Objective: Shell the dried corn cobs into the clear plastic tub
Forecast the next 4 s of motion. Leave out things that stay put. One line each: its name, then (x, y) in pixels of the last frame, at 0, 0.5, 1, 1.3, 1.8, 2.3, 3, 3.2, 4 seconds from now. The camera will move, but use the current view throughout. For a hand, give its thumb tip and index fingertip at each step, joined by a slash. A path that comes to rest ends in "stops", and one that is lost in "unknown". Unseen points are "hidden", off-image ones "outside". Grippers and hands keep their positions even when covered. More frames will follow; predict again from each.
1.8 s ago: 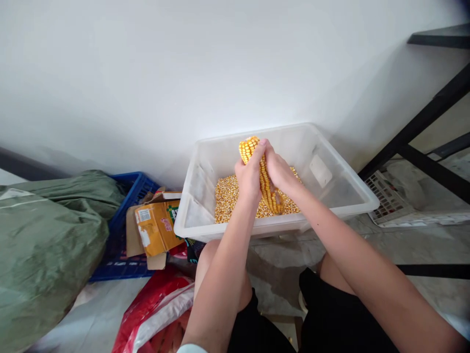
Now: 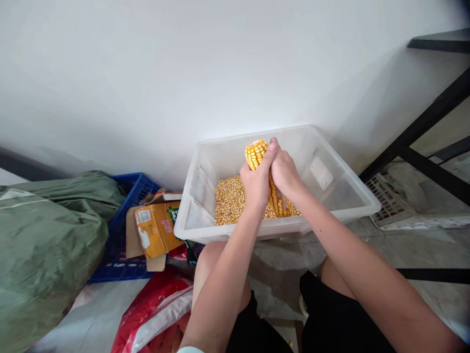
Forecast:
dried yellow corn cob: (267, 176) (267, 177) (255, 176) (254, 175) (263, 179) (265, 175) (247, 168) (236, 169) (226, 169)
left hand: (275, 148)/(272, 160) (276, 153)/(270, 165) (257, 146)/(253, 153) (246, 144)/(248, 151) (274, 146)/(265, 159) (280, 150)/(267, 160) (242, 140)/(236, 148) (211, 144)/(215, 152) (215, 148)/(216, 149)
right hand: (269, 140)/(263, 166) (269, 151)/(262, 161) (277, 148)/(268, 156) (267, 148)/(262, 159) (264, 145)/(262, 171) (272, 148)/(265, 163) (262, 150)/(260, 166) (256, 172)/(252, 169) (249, 176)/(242, 172)

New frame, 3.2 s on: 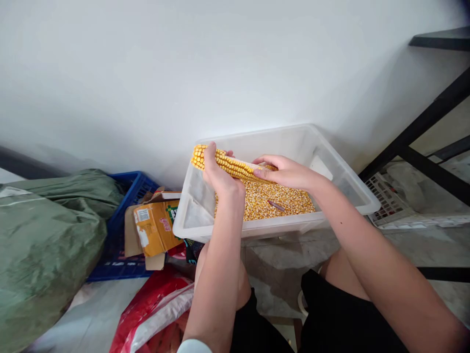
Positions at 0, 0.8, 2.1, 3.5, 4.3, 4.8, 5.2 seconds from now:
dried yellow corn cob: (235, 168) (224, 167) (217, 161) (218, 158) stops
small red-handled screwdriver: (275, 205) (275, 205) (266, 174) (254, 168) (254, 160) stops
left hand: (209, 142)/(213, 150) (213, 146)/(215, 147) (220, 145)/(222, 153) (225, 146)/(224, 152) (241, 159)/(231, 155) stops
right hand: (255, 170)/(251, 167) (248, 174)/(240, 170) (269, 176)/(278, 182) (272, 158)/(286, 175) (273, 154)/(279, 166) (269, 157)/(270, 161) (267, 164)/(267, 172)

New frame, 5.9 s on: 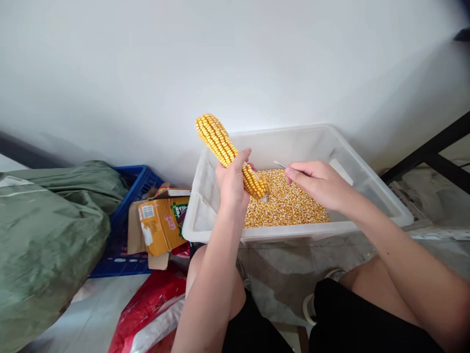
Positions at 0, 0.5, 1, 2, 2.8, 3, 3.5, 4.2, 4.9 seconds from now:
dried yellow corn cob: (232, 158) (240, 150) (239, 147) (256, 140) (264, 142) (253, 142) (244, 153) (249, 158) (253, 163)
small red-handled screwdriver: (290, 170) (280, 186) (278, 188) (282, 191) (277, 191) (275, 191) (272, 191) (291, 169) (276, 176)
left hand: (251, 148)/(240, 156) (264, 152)/(247, 155) (266, 151)/(248, 155) (288, 153)/(265, 155) (289, 154)/(266, 157) (281, 151)/(261, 156) (265, 149)/(252, 156) (265, 148)/(258, 158) (266, 148)/(261, 159)
right hand: (285, 171)/(293, 186) (277, 187)/(299, 199) (277, 185)/(274, 198) (280, 192)/(283, 206) (275, 192)/(273, 206) (274, 190)/(272, 204) (267, 187)/(270, 199) (272, 179)/(275, 179) (268, 178)/(267, 179)

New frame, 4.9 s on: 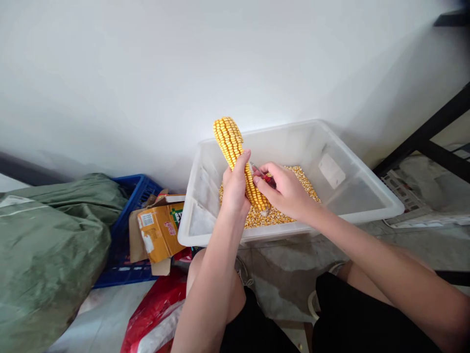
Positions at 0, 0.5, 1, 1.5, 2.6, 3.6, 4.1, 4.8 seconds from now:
dried yellow corn cob: (241, 166) (243, 169) (234, 166) (239, 166) (246, 162) (251, 163) (236, 167) (246, 166)
small red-handled screwdriver: (264, 176) (281, 166) (279, 180) (281, 186) (277, 192) (275, 196) (266, 185) (277, 180)
left hand: (251, 150)/(249, 160) (246, 150)/(248, 164) (236, 151)/(238, 161) (247, 155)/(241, 161) (257, 157)/(250, 158) (260, 157)/(253, 158) (243, 155)/(237, 160) (252, 152)/(250, 159)
right hand: (256, 179)/(256, 180) (268, 172)/(265, 171) (282, 185)/(264, 180) (287, 188)/(270, 193) (295, 202)/(286, 212) (297, 199)/(292, 211) (284, 195)/(267, 187) (272, 181)/(271, 193)

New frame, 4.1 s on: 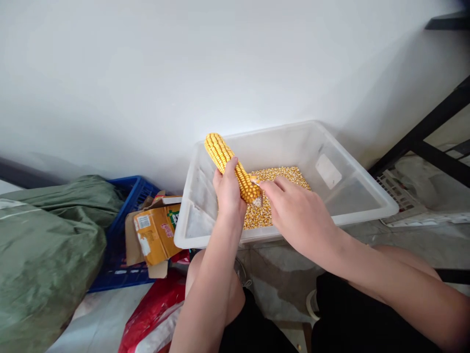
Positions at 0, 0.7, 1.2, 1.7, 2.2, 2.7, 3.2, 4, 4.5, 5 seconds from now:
dried yellow corn cob: (233, 169) (242, 168) (242, 168) (236, 166) (232, 170) (231, 168) (232, 169) (245, 167) stops
small red-handled screwdriver: (262, 186) (273, 182) (267, 188) (265, 190) (264, 190) (271, 194) (270, 170) (270, 166) (268, 169) (277, 162)
left hand: (239, 157)/(233, 162) (248, 153)/(246, 160) (249, 155)/(246, 162) (241, 153)/(237, 161) (233, 156)/(231, 163) (234, 155)/(232, 159) (232, 155)/(232, 159) (265, 162)/(254, 163) (265, 167)/(258, 164) (259, 164)/(249, 161)
right hand: (280, 197)/(264, 189) (268, 183)/(267, 195) (277, 189)/(272, 196) (282, 197)/(271, 202) (275, 196)/(265, 202) (271, 195)/(259, 196) (268, 175)/(264, 169) (256, 182)/(264, 183) (257, 192)/(260, 181) (263, 175)/(275, 174)

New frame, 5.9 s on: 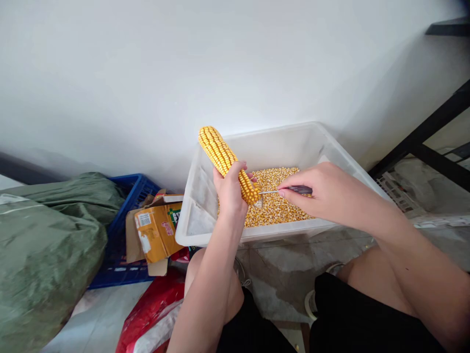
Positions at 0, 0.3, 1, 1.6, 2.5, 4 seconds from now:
dried yellow corn cob: (230, 166) (229, 162) (224, 165) (228, 166) (239, 168) (242, 172)
small red-handled screwdriver: (285, 190) (281, 196) (272, 195) (271, 196) (268, 178) (277, 176)
left hand: (246, 162)/(232, 163) (249, 161)/(233, 163) (237, 160)/(227, 164) (241, 161)/(231, 164) (251, 159)/(244, 163) (250, 157)/(244, 166)
right hand: (285, 194)/(293, 207) (281, 198)/(296, 213) (274, 198)/(270, 202) (275, 197)/(269, 201) (257, 191)/(262, 185) (271, 183)/(274, 185)

